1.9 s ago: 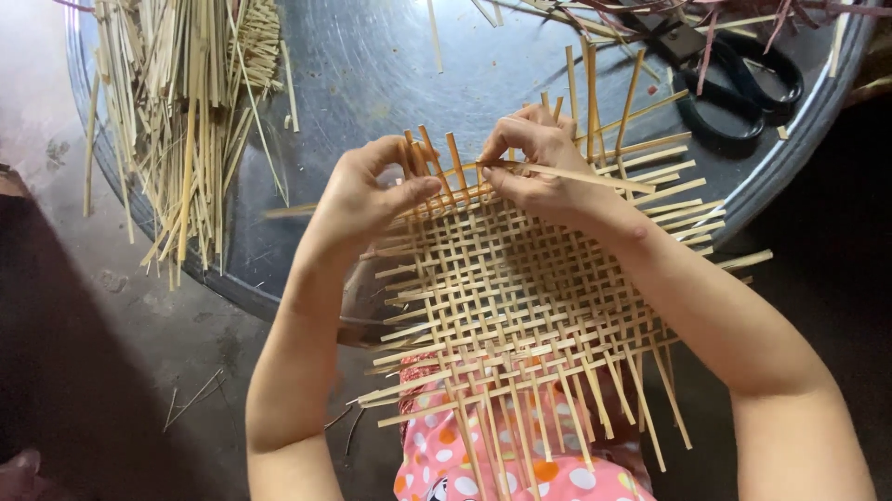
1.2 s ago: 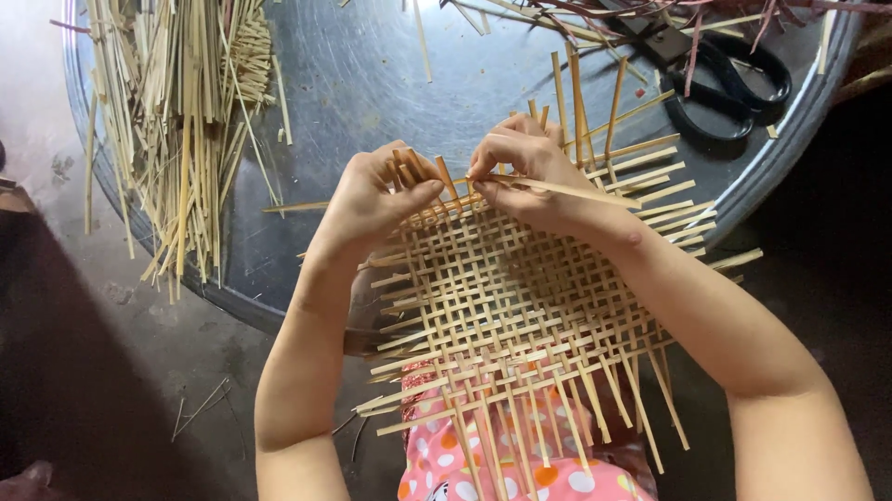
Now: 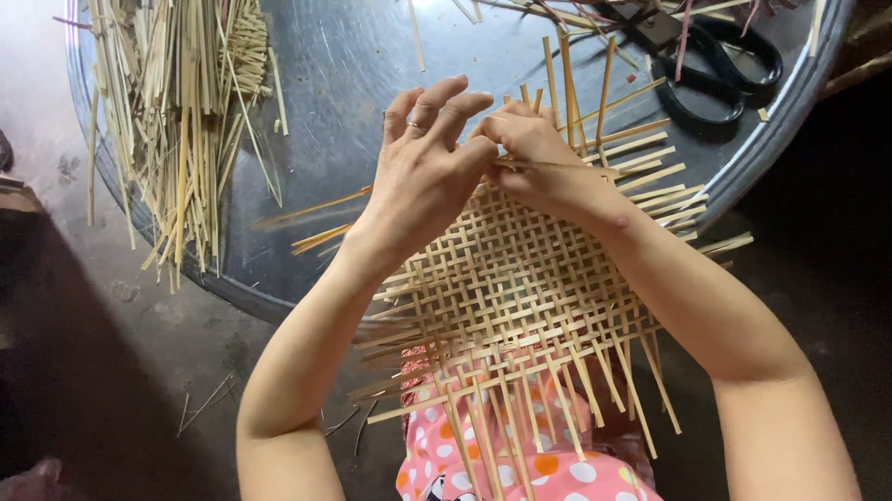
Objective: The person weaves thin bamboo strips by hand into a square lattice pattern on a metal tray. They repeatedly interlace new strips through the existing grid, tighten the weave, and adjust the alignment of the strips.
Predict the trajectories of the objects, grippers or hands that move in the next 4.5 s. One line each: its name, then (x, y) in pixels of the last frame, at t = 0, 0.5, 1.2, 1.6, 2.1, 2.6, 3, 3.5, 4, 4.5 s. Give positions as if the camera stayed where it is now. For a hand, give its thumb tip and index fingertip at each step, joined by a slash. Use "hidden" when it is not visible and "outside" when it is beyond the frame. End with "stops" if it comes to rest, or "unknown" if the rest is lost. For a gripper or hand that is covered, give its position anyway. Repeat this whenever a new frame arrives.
left hand: (484, 159)/(474, 159) (476, 149)/(476, 156) (469, 153)/(487, 154) (476, 155)/(471, 166) (471, 153)/(476, 158) (455, 158)/(476, 157) (475, 175)/(467, 164) (484, 160)/(491, 140) (480, 149)/(470, 152) (482, 153)/(468, 159)
right hand: (488, 167)/(480, 160) (480, 174)/(482, 168) (488, 159)/(495, 158) (486, 157)/(497, 160) (489, 158)/(491, 161) (487, 159)/(488, 161) (483, 159)/(485, 162) (498, 159)/(485, 136) (477, 158)/(487, 149) (498, 159)/(500, 160)

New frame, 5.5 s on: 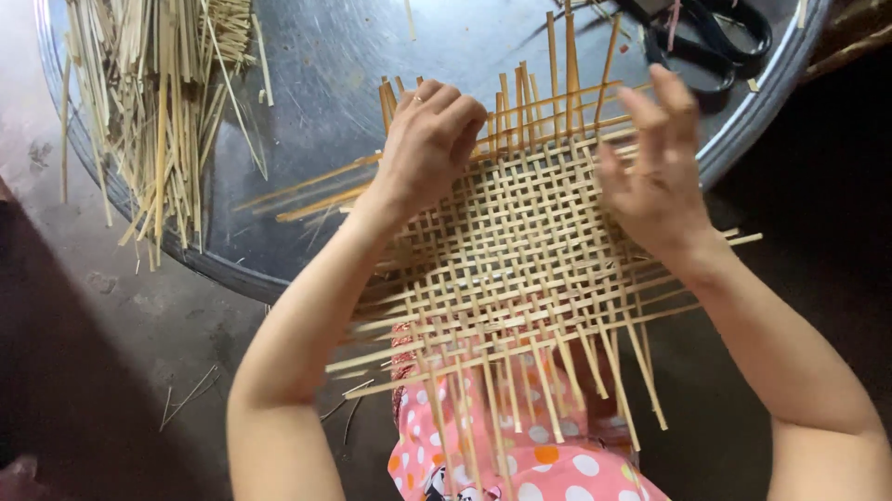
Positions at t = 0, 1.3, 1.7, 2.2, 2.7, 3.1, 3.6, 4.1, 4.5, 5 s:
woven bamboo lattice: (502, 248) (518, 239) (518, 238) (515, 241) (524, 227) (528, 231) (522, 231) (517, 228) (516, 226) (506, 234)
thin bamboo strip: (425, 141) (441, 130) (439, 131) (438, 133) (448, 122) (447, 122) (443, 122) (436, 120) (440, 116) (418, 124)
left hand: (478, 118)/(475, 125) (490, 138)/(498, 135) (502, 142)/(494, 137) (498, 142)/(486, 151) (497, 123)/(509, 107) (494, 116)/(501, 86) (510, 114)/(505, 114) (496, 116)/(498, 114) (491, 117)/(498, 119) (485, 121)/(494, 121)
right hand: (604, 143)/(622, 96) (555, 149)/(553, 116) (555, 154)/(550, 123) (555, 157)/(551, 130) (595, 112)/(593, 90) (582, 86)/(571, 71) (547, 114)/(545, 102) outside (506, 79)/(513, 68) (540, 106)/(544, 109)

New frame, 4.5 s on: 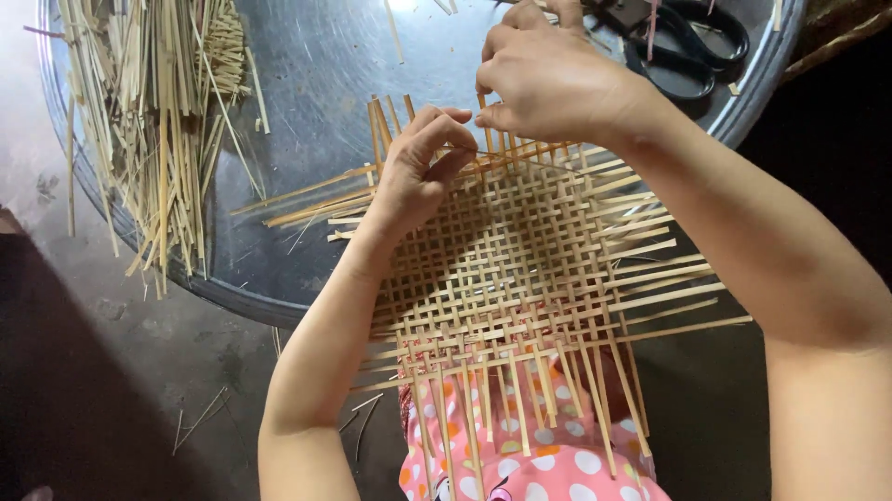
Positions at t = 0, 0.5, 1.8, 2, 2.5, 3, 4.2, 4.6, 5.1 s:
thin bamboo strip: (415, 154) (395, 162) (400, 162) (406, 159) (424, 153) (423, 154) (419, 153) (418, 156) (413, 159)
left hand: (466, 152)/(471, 155) (461, 156)/(466, 158) (472, 151)/(490, 142) (483, 152)/(489, 151) (510, 150)/(494, 147) (493, 138)/(492, 145) (498, 139)/(501, 139) (500, 134)/(504, 131) (496, 138)/(497, 139)
right hand: (481, 113)/(490, 100) (511, 142)/(513, 145) (526, 121)/(541, 110) (510, 115)/(517, 115) (498, 106)/(496, 122) (548, 92)/(514, 83) (552, 63)/(557, 56) (532, 161)/(514, 127) (511, 130)/(503, 126)

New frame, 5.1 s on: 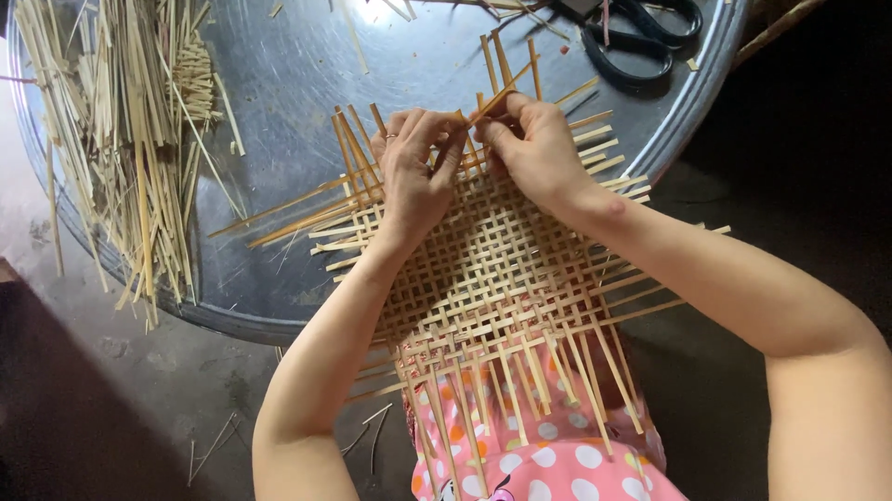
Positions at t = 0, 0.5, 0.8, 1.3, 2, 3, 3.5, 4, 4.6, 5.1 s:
right hand: (478, 124)/(471, 121) (476, 124)/(480, 137) (493, 140)/(476, 132) (497, 134)/(479, 132) (488, 150)/(477, 123) (515, 127)/(493, 109) (514, 133)/(494, 111) (515, 130)/(492, 103) (512, 119)/(498, 96) (496, 116)/(503, 115)

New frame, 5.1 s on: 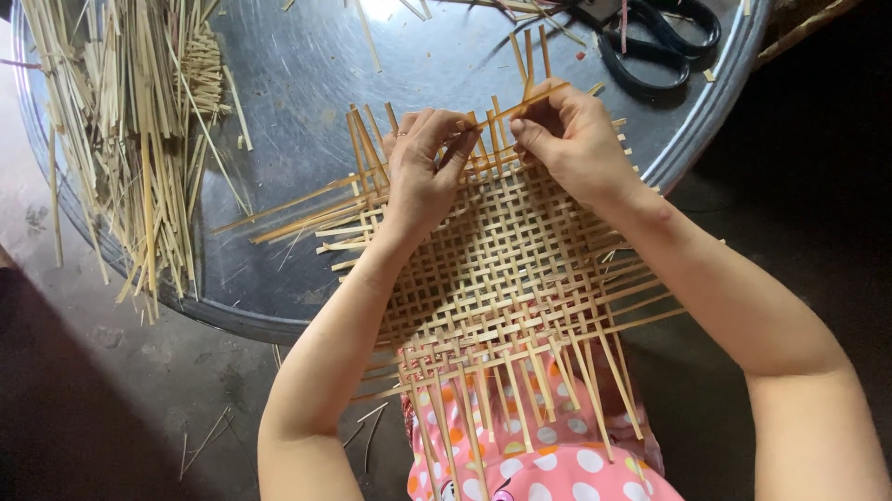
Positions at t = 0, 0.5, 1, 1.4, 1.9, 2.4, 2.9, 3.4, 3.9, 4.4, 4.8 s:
right hand: (510, 121)/(518, 120) (519, 132)/(526, 128) (533, 127)/(524, 119) (542, 129)/(516, 114) (526, 127)/(526, 123) (532, 152)/(543, 144) (548, 143)/(529, 112) (555, 135)/(537, 121) (562, 139)/(549, 137) (550, 157)/(536, 155) (530, 158)/(504, 139)

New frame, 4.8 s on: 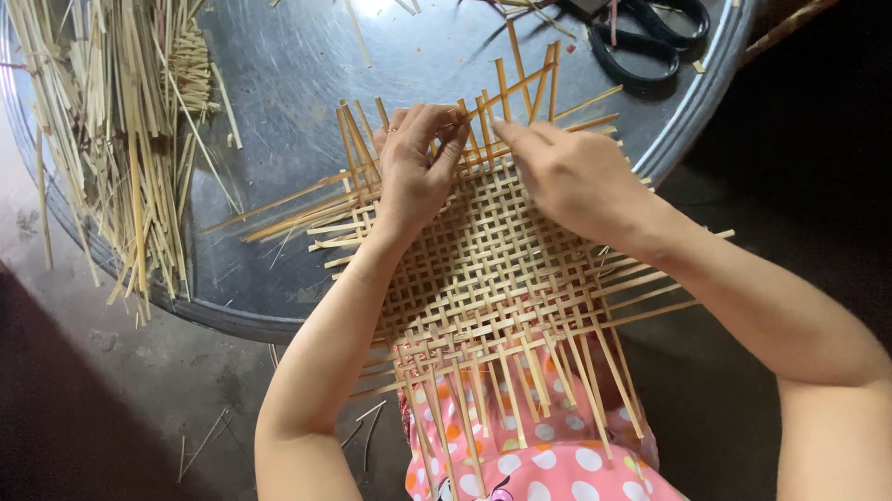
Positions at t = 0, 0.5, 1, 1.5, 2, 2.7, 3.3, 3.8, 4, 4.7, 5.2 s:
thin bamboo strip: (385, 157) (388, 157) (388, 156) (389, 156) (388, 157) (387, 158) (392, 157) (392, 155) (398, 151) stops
left hand: (466, 123)/(464, 126) (467, 129)/(470, 126) (467, 129)/(468, 128) (468, 127)/(466, 131) (465, 128)/(464, 135) (466, 124)/(467, 128) (472, 132)/(471, 134) (472, 134)/(471, 118) (485, 131)/(476, 103) (496, 115)/(483, 118) (496, 114)/(481, 120)
right hand: (522, 149)/(496, 130) (525, 153)/(488, 78) (531, 140)/(489, 88) (527, 128)/(491, 98) (527, 126)/(489, 85) (517, 126)/(490, 109) (519, 131)/(491, 119) (572, 93)/(565, 43) (548, 101)/(538, 60) (539, 94)/(543, 93) (538, 87)/(557, 70)

